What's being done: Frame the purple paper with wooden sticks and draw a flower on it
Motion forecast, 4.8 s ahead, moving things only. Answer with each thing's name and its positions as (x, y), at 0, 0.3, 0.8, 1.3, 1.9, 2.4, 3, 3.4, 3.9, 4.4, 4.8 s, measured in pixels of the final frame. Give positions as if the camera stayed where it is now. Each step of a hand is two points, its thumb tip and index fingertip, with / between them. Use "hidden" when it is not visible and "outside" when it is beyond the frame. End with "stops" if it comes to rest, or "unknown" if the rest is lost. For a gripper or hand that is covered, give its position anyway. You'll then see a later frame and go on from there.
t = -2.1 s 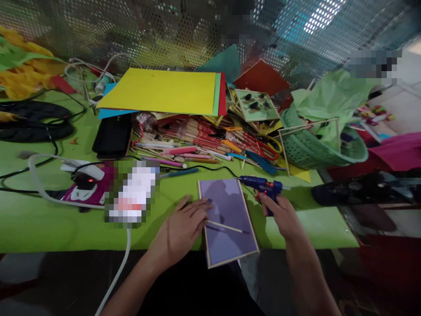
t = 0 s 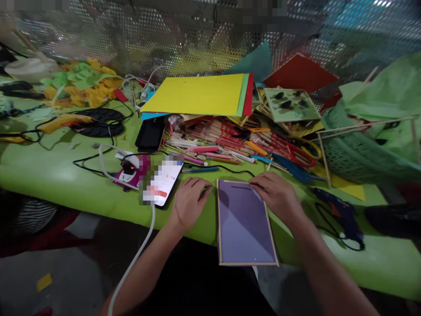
left hand: (208, 189)/(211, 188) (210, 192)/(215, 189) (213, 193)/(218, 186) (219, 194)/(223, 181) (217, 194)/(221, 181) stops
right hand: (254, 184)/(248, 185) (250, 184)/(244, 185) (247, 184)/(241, 185) (249, 182)/(240, 181) (274, 184)/(268, 183) (267, 187)/(258, 183) (265, 189)/(259, 182) (259, 192)/(251, 183) (256, 192)/(248, 184) (253, 194)/(247, 183) (252, 194)/(246, 182)

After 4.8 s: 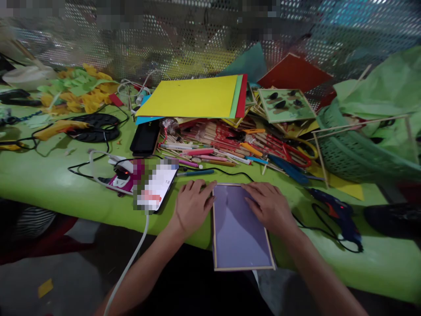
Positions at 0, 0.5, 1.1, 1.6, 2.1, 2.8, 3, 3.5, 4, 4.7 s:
left hand: (212, 196)/(214, 182) (212, 197)/(216, 184) (212, 196)/(214, 182) (211, 196)/(215, 184) (211, 196)/(215, 184) (211, 196)/(215, 184) (211, 196)/(215, 184) (209, 196)/(215, 183) (207, 194)/(212, 182) (203, 195)/(208, 186)
right hand: (248, 196)/(242, 184) (244, 197)/(237, 185) (260, 189)/(253, 182) (252, 192)/(247, 186) (247, 195)/(241, 185) (238, 195)/(231, 185) (237, 196)/(230, 185) (244, 196)/(238, 185) (245, 196)/(238, 184) (221, 196)/(214, 186)

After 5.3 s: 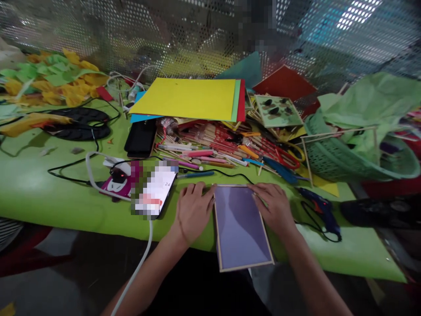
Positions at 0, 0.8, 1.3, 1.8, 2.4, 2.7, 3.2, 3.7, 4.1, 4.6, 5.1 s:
purple paper with stick border: (241, 226) (241, 226) (241, 226) (245, 240) (246, 216) (246, 215) stops
thin wooden stick: (234, 185) (234, 185) (232, 184) (225, 196) (213, 215) stops
left hand: (210, 199)/(216, 186) (212, 199)/(213, 184) (211, 198)/(211, 185) (207, 206)/(209, 194) (208, 200)/(212, 184) (212, 197)/(216, 184) (212, 194)/(216, 183) (211, 195)/(214, 183) (211, 196)/(214, 184) (212, 194)/(215, 183) (219, 173)/(221, 168)
right hand: (254, 194)/(247, 185) (265, 202)/(262, 197) (264, 227)/(266, 221) (269, 225)/(261, 219) (254, 190)/(247, 186) (280, 196)/(270, 191) (270, 201)/(265, 192) (250, 201)/(242, 189) (247, 202)/(242, 190) (262, 193)/(257, 188) (243, 172)/(235, 171)

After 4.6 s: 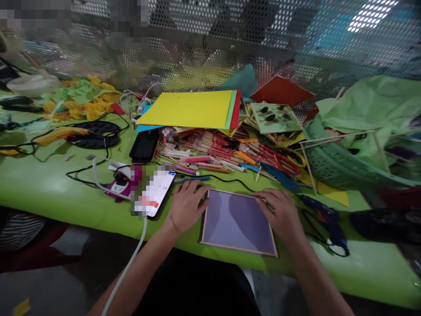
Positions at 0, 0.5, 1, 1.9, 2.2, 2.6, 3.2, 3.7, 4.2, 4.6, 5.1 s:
left hand: (207, 198)/(210, 187) (213, 178)/(216, 173) (207, 166)/(210, 163) (210, 180)/(212, 182) (207, 191)/(211, 188) (207, 192)/(210, 191) (203, 198)/(209, 192) (207, 206)/(211, 197) (207, 207)/(211, 197) stops
right hand: (258, 198)/(253, 194) (238, 177)/(232, 176) (244, 168)/(243, 168) (274, 210)/(264, 204) (256, 208)/(247, 198) (254, 209)/(247, 198) (258, 209)/(251, 198) (237, 204)/(229, 193) (220, 202)/(215, 191) (226, 201)/(220, 188) (278, 217)/(275, 206)

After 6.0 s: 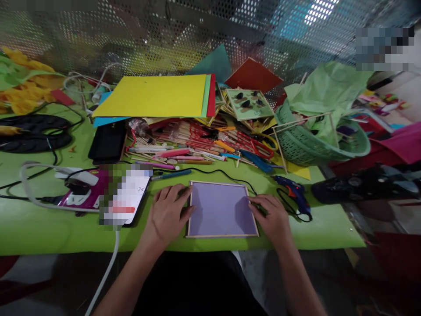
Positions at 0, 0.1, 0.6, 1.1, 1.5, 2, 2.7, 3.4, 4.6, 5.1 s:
purple paper with stick border: (221, 209) (221, 209) (221, 209) (221, 209) (221, 209) (221, 209) (221, 209) (222, 212) (222, 226) (222, 224)

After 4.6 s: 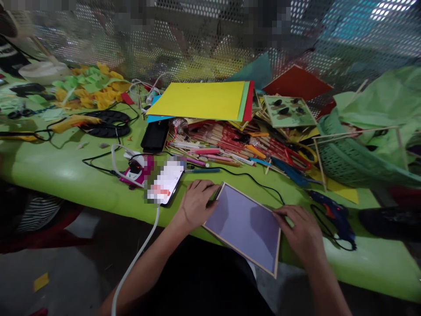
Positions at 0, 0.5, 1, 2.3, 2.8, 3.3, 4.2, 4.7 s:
purple paper with stick border: (245, 226) (246, 224) (244, 216) (247, 214) (247, 211) (243, 211) stops
left hand: (214, 201)/(220, 186) (218, 196)/(219, 179) (227, 179)/(222, 182) (222, 176)/(216, 183) (218, 174)/(219, 171) (218, 186)/(224, 176) (220, 197)/(225, 180) (223, 202)/(226, 181)
right hand: (275, 214)/(275, 214) (281, 212)/(283, 211) (278, 199)/(280, 194) (276, 195)/(279, 199) (277, 191)/(275, 189) (274, 198)/(271, 189) (278, 206)/(275, 192) (275, 207)/(271, 195)

